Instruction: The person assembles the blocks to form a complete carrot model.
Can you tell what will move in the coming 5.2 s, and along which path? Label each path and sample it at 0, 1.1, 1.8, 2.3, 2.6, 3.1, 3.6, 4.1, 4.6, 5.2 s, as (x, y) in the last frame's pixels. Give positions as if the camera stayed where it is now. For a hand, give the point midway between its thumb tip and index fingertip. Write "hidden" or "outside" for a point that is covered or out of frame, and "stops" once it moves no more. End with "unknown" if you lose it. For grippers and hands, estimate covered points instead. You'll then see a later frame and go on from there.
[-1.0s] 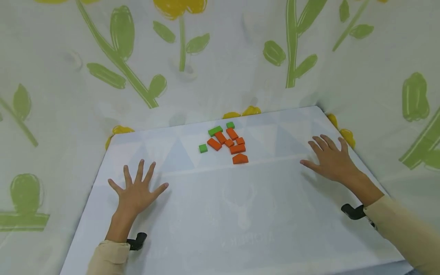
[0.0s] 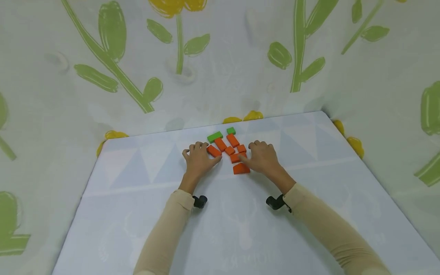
orange rectangular block: (237, 157) (237, 157) (230, 168) (227, 185) (225, 187) stops

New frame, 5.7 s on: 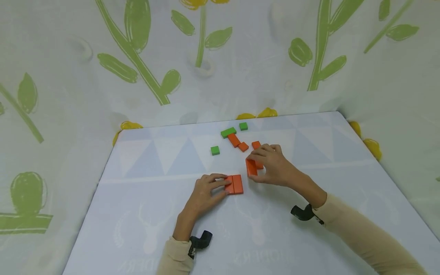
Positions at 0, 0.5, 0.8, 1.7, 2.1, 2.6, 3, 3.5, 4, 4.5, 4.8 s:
orange rectangular block: (252, 168) (249, 183) stops
small orange square block: (256, 144) (256, 144) (256, 144) (256, 144) (257, 147) (260, 150) (257, 164) (247, 186) (238, 196) stops
right hand: (248, 170) (244, 185) (243, 186) (257, 147) (258, 147) (261, 151) (258, 165) (248, 188) (239, 199) (238, 201) (239, 194)

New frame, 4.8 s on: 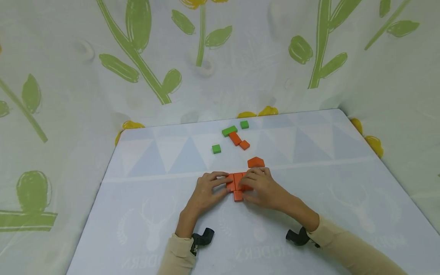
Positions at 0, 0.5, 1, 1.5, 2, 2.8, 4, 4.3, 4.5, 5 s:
small orange square block: (245, 145) (245, 145) (245, 146) (248, 148) (252, 168) (250, 195) stops
right hand: (240, 192) (247, 145) (246, 147) (250, 149) (254, 169) (251, 196) (249, 160) (241, 141) (238, 140) (236, 143)

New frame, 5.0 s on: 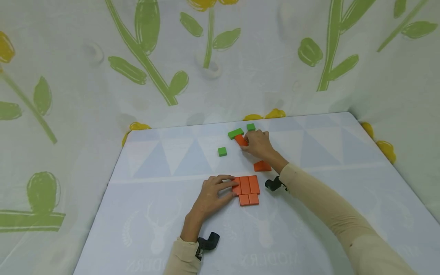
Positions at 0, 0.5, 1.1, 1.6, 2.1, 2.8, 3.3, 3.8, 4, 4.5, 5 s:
orange rectangular block: (241, 141) (248, 144) (254, 169) (255, 190) (253, 208) stops
orange triangular block: (262, 167) (262, 167) (262, 167) (262, 167) (262, 167) (262, 167) (262, 167) (262, 166) (264, 166) (266, 167) (262, 191)
right hand: (243, 145) (251, 146) (260, 172) (260, 192) (259, 210) (257, 210) (257, 199) (263, 167) (266, 167) (266, 170) (265, 194)

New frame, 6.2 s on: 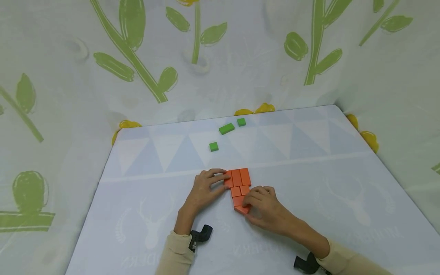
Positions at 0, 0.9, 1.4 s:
right hand: (244, 213) (242, 156) (235, 137)

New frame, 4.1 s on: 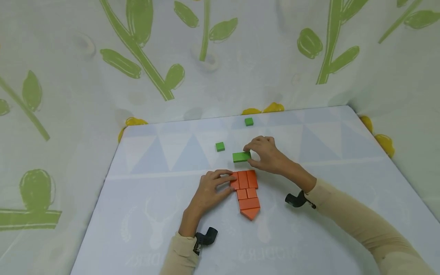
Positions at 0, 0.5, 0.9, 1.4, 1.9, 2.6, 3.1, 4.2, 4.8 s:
green rectangular block: (241, 157) (242, 165) stops
small green square block: (220, 147) (220, 147) (220, 147) (220, 147) (220, 147) (220, 147) (220, 146) (229, 161) (229, 161)
right hand: (245, 157) (245, 165) (245, 166) (245, 163) (235, 151) (221, 142) (220, 145) (228, 160) (234, 146)

